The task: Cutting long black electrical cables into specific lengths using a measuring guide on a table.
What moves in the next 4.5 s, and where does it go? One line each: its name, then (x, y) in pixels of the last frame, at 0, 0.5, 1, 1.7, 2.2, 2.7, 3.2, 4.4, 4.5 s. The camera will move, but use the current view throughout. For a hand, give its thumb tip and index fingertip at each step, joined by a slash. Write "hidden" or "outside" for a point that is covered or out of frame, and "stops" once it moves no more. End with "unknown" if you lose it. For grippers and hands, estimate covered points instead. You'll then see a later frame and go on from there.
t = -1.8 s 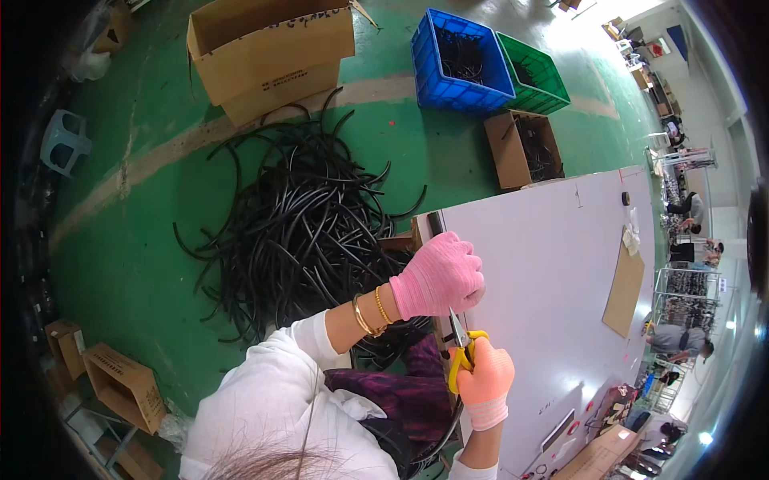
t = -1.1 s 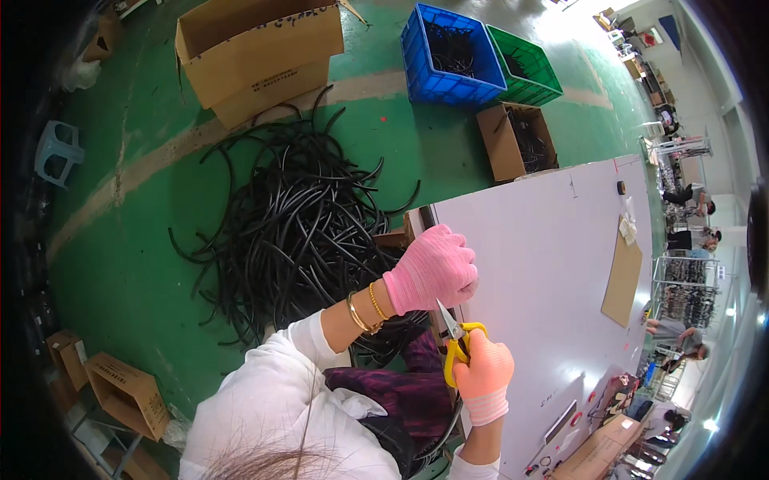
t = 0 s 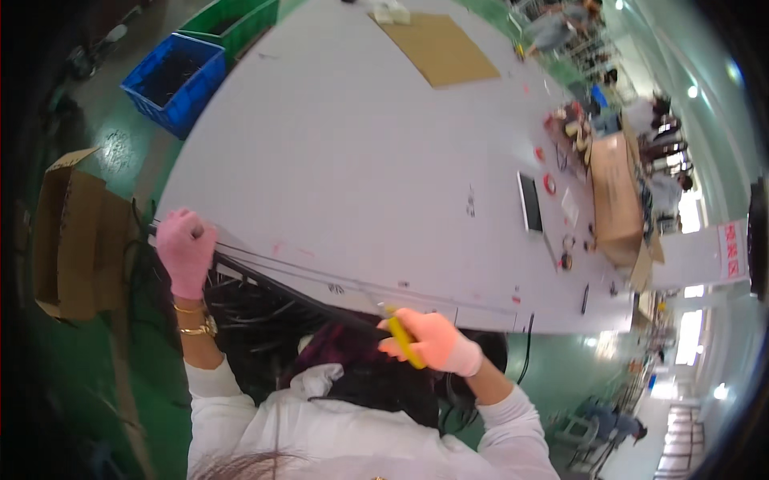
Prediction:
yellow-handled scissors: (394, 324) (470, 298) (450, 291) (450, 289) (448, 286) (445, 281) (493, 285) (431, 373) (428, 372)
long black cable: (294, 298) (355, 295) (348, 295) (348, 295) (353, 293) (353, 288) (358, 284) (475, 340) (475, 339)
left hand: (203, 227)/(192, 238) (188, 221)/(172, 233) (181, 221)/(167, 232) (179, 221)/(164, 233) (184, 213)/(176, 223) (440, 317)/(441, 298) (434, 310)/(433, 299) (453, 346)/(446, 339) (453, 346)/(445, 340)
right hand: (386, 347)/(387, 326) (465, 318)/(474, 314) (460, 311)/(469, 305) (459, 311)/(468, 306) (457, 309)/(466, 302) (451, 304)/(460, 298) (483, 299)/(487, 293) (427, 374)/(410, 375) (420, 373)/(406, 375)

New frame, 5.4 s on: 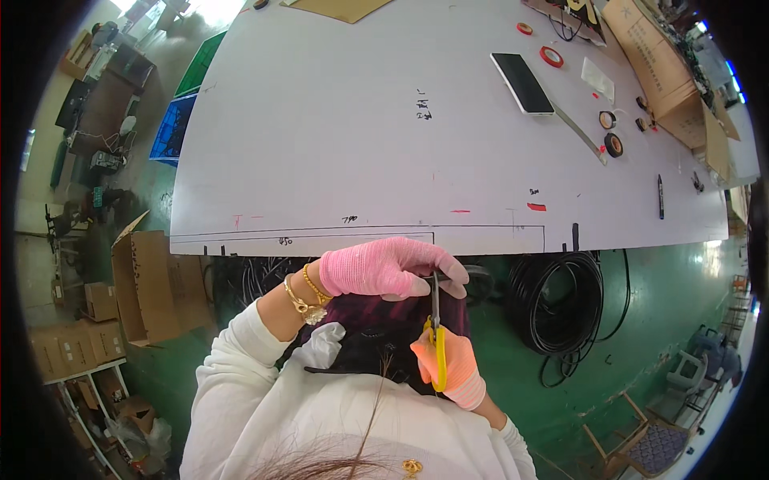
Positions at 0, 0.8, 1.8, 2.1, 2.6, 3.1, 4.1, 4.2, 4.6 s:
yellow-handled scissors: (437, 330) (461, 269) (337, 245) (321, 234) (317, 228) (317, 226) (308, 246) (335, 256) (454, 223)
long black cable: (447, 278) (422, 257) (263, 236) (255, 232) (255, 228) (256, 227) (252, 242) (261, 248) (307, 245)
left hand: (416, 289)/(455, 283) (268, 272)/(260, 237) (229, 224)/(223, 232) (219, 216)/(216, 231) (218, 211)/(218, 226) (217, 209)/(218, 225) (215, 225)/(210, 231) (212, 228)/(205, 235) (204, 224)/(195, 240)
right hand: (409, 347)/(423, 351) (430, 268)/(440, 261) (347, 258)/(341, 246) (328, 253)/(324, 238) (324, 248)/(322, 231) (324, 246)/(316, 228) (317, 264)/(319, 246) (342, 279)/(348, 260) (448, 252)/(463, 250)

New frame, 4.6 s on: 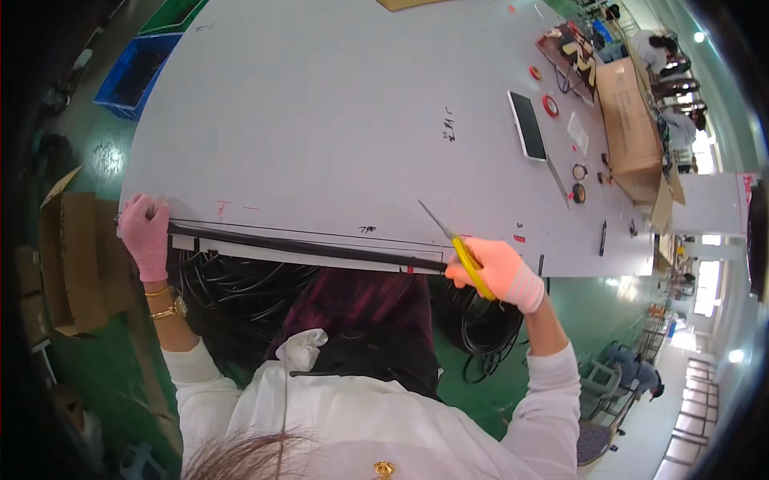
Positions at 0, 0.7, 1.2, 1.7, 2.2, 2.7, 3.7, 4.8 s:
yellow-handled scissors: (459, 245) (438, 230) (429, 222) (425, 220) (453, 328) (427, 318) (436, 338) (355, 297)
long black cable: (306, 248) (315, 244) (302, 232) (308, 231) (327, 237) (477, 288) (453, 292) (314, 271)
left hand: (160, 200)/(148, 220) (154, 201)/(141, 221) (399, 266)/(404, 239) (415, 256)/(413, 236) (428, 263)/(422, 253) (447, 293)/(440, 288) (431, 299)/(457, 295) (351, 287)/(351, 257)
right hand: (453, 271)/(461, 269) (452, 249)/(464, 248) (443, 245)/(456, 244) (434, 244)/(446, 240) (436, 336)/(435, 332) (402, 340)/(405, 326) (414, 347)/(429, 343) (367, 310)/(390, 300)

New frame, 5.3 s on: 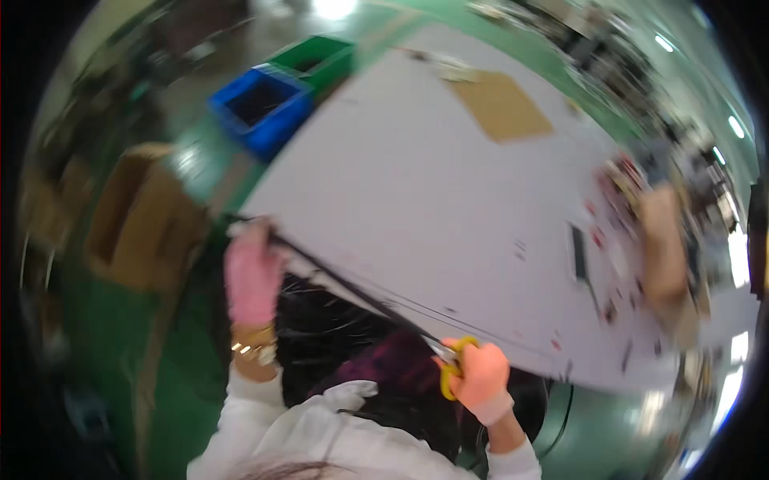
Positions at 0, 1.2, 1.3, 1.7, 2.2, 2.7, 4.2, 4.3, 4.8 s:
yellow-handled scissors: (452, 358) (446, 317) (446, 317) (441, 317) (436, 319) (392, 317) (513, 337) stops
long black cable: (354, 290) (347, 269) (347, 269) (347, 271) (345, 277) (352, 293) (406, 309) (405, 306) (407, 301)
left hand: (273, 253)/(264, 222) (309, 228)/(293, 244) (310, 228)/(294, 243) (309, 230)/(293, 244) (309, 234)/(290, 247) (282, 240)/(271, 243) (268, 222)/(253, 227) stops
right hand: (448, 365)/(451, 354) (431, 330)/(441, 317) (432, 330)/(441, 317) (429, 331)/(438, 316) (424, 330)/(438, 320) (403, 330)/(403, 312) (504, 356)/(517, 354) (502, 353)/(515, 351) (495, 351)/(501, 349)

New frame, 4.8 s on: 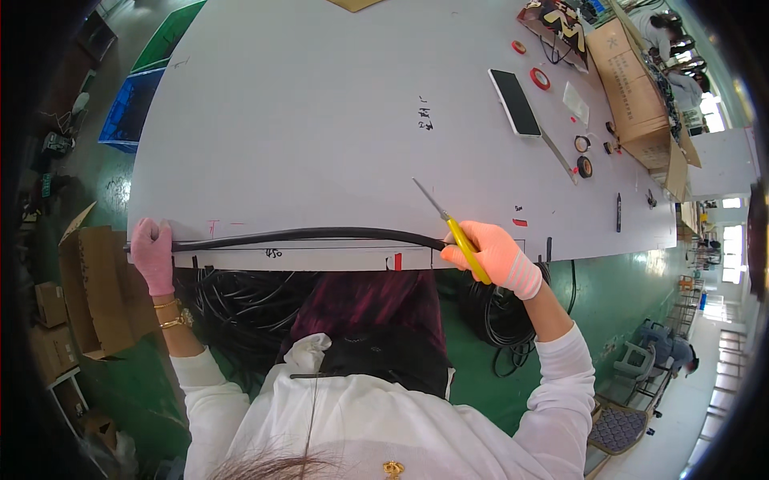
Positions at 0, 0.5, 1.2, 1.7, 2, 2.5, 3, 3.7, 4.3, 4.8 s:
yellow-handled scissors: (454, 227) (451, 234) (427, 230) (430, 222) (425, 221) (421, 218) (511, 255) (431, 320) (423, 324) (426, 332)
long black cable: (312, 233) (309, 242) (307, 253) (309, 252) (365, 249) (304, 243) (307, 237) (462, 282) (462, 282) (456, 293)
left hand: (162, 224)/(150, 241) (162, 225)/(150, 242) (160, 227)/(147, 244) (159, 225)/(147, 241) (334, 242)/(333, 217) (415, 254)/(409, 237) (419, 252)/(414, 242) (432, 289)/(426, 281) (431, 292)/(423, 287) (428, 302)/(456, 294)
right hand: (443, 254)/(454, 246) (436, 263)/(444, 249) (441, 247)/(458, 243) (447, 244)/(461, 236) (437, 243)/(456, 236) (430, 237)/(447, 232) (482, 257)/(496, 260) (403, 347)/(412, 326) (415, 321)/(403, 330) (402, 346)/(408, 350)

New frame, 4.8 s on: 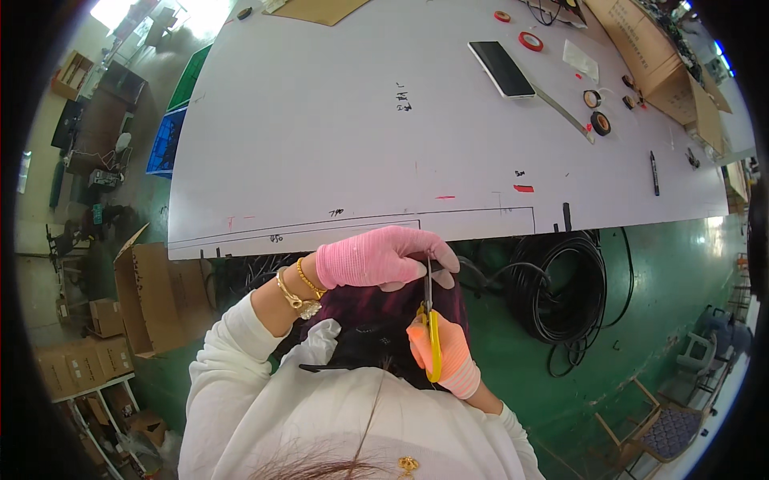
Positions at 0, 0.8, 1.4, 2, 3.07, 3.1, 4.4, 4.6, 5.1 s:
yellow-handled scissors: (430, 314) (422, 308) (381, 234) (453, 275) (459, 226) (458, 224) (447, 203) (428, 201) (444, 206)
long black cable: (442, 265) (393, 306) (314, 242) (289, 279) (283, 237) (282, 237) (281, 239) (289, 239) (307, 241)
left hand: (410, 275)/(445, 268) (319, 302)/(346, 293) (214, 202)/(223, 180) (148, 225)/(164, 252) (219, 221)/(212, 240) (218, 220)/(212, 240) (208, 223)/(201, 241) (205, 224)/(198, 243) (201, 225)/(192, 246)
right hand: (401, 328)/(414, 334) (427, 323)/(433, 307) (366, 277)/(387, 244) (425, 306)/(441, 280) (461, 228)/(452, 218) (462, 227)/(452, 218) (437, 231)/(442, 226) (426, 228)/(435, 225) (441, 228)/(468, 220)

